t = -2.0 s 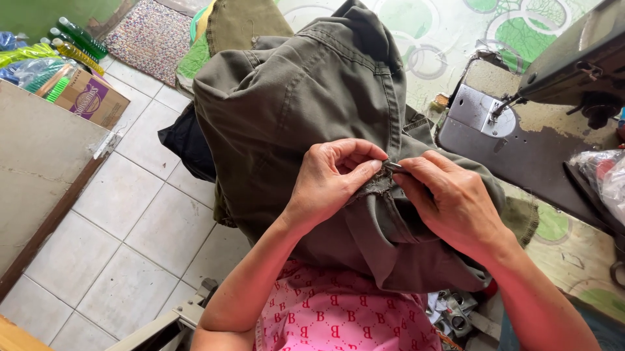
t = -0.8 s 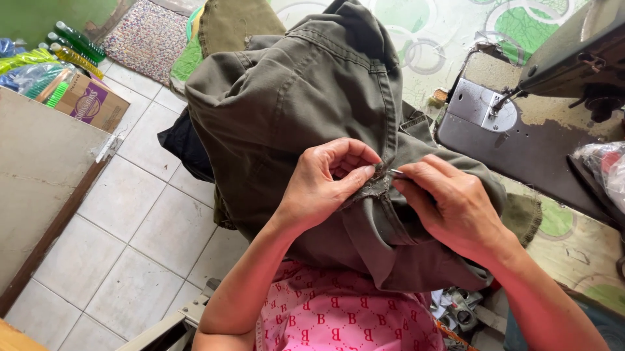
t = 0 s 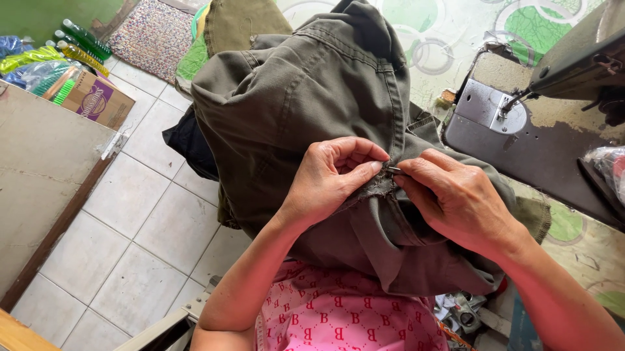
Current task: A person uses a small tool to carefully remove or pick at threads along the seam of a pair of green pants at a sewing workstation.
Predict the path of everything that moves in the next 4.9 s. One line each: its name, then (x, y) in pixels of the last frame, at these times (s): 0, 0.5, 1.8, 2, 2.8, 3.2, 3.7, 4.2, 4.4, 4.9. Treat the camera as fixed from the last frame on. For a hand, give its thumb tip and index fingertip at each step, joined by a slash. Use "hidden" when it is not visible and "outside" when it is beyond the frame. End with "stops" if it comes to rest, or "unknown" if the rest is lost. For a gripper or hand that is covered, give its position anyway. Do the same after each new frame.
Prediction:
olive green pants: (345, 135) (343, 126) (349, 119) (350, 119) (355, 120) (351, 123) stops
small thread snips: (397, 171) (415, 190) (406, 158) (406, 157) (467, 148) (408, 160) (401, 165) (408, 157) stops
left hand: (381, 165)/(387, 162) (386, 157)/(387, 147) (389, 153)/(388, 148) (389, 154)/(390, 149) (381, 157)/(398, 157) (389, 169)/(390, 151) (386, 170)/(387, 149) (384, 166)/(386, 142) (384, 170)/(386, 146) (381, 170)/(390, 150)
right hand: (400, 179)/(399, 169) (401, 166)/(397, 172) (407, 169)/(403, 158) (404, 166)/(404, 161) (440, 141)/(448, 152) (405, 172)/(406, 164) (402, 173)/(401, 168) (401, 165)/(396, 168) (400, 164)/(394, 166) (407, 168)/(406, 159)

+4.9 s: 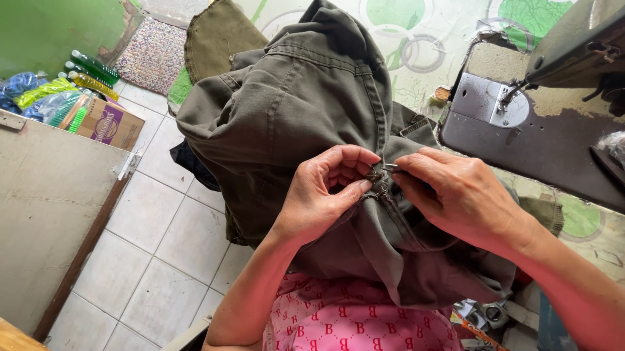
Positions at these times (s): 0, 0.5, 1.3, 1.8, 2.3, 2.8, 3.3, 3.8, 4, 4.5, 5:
olive green pants: (333, 137) (333, 138) (333, 142) (330, 142) (332, 150) (333, 155) (332, 158) stops
small thread snips: (394, 168) (397, 171) (395, 181) (425, 225) (421, 221) (421, 221) (417, 197) (404, 196) (411, 191) (411, 188) (400, 223)
left hand: (371, 184)/(377, 163) (371, 185)/(379, 163) (372, 180)/(377, 164) (361, 183)/(384, 168) (377, 197)/(370, 192) (368, 200)/(369, 182) (366, 198)/(360, 199) (364, 199)/(362, 205) (361, 196)/(360, 201) stops
right hand: (398, 180)/(397, 169) (393, 179)/(392, 175) (397, 192)/(395, 178) (387, 234)/(400, 200) (407, 221)/(411, 218) (391, 225)/(400, 210) (382, 198)/(401, 197) (377, 199)/(391, 181) (383, 192)/(395, 178) (381, 192)/(390, 179) (375, 223)/(378, 203)

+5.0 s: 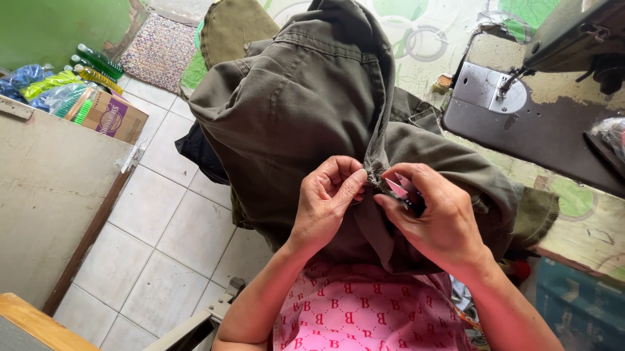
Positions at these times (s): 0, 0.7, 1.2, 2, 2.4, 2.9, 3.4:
olive green pants: (340, 137) (340, 134) (334, 125) (326, 130) stops
small thread snips: (404, 194) (419, 200) (435, 195) (447, 185) (407, 176) (416, 163) (433, 163)
left hand: (364, 173)/(365, 174) (374, 166)/(374, 169) (384, 164)/(377, 163) (385, 160)/(373, 165) (387, 159)/(373, 162) (372, 159)/(369, 163) (372, 157)/(370, 162)
right hand: (380, 195)/(384, 174) (398, 200)/(397, 187) (411, 195)/(412, 185) (413, 172)/(413, 179) (389, 171)/(393, 167) (387, 169)/(398, 176) (403, 159)/(411, 168)

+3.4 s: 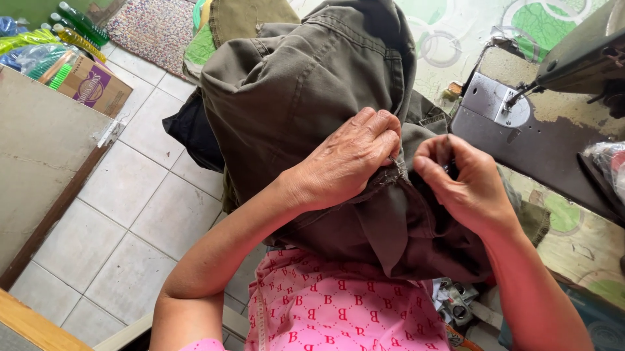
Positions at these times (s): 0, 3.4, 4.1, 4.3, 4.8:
olive green pants: (340, 123) (378, 153) (341, 87) (347, 76) (387, 77)
small thread snips: (447, 166) (512, 201) (484, 65) (465, 83) (549, 150)
left hand: (390, 154)/(388, 158) (269, 274)/(291, 238) outside outside (362, 70)/(376, 49)
right hand: (417, 159)/(424, 168) (465, 196)/(474, 185) (452, 63)/(456, 71) (460, 73)/(470, 75) (505, 144)/(514, 143)

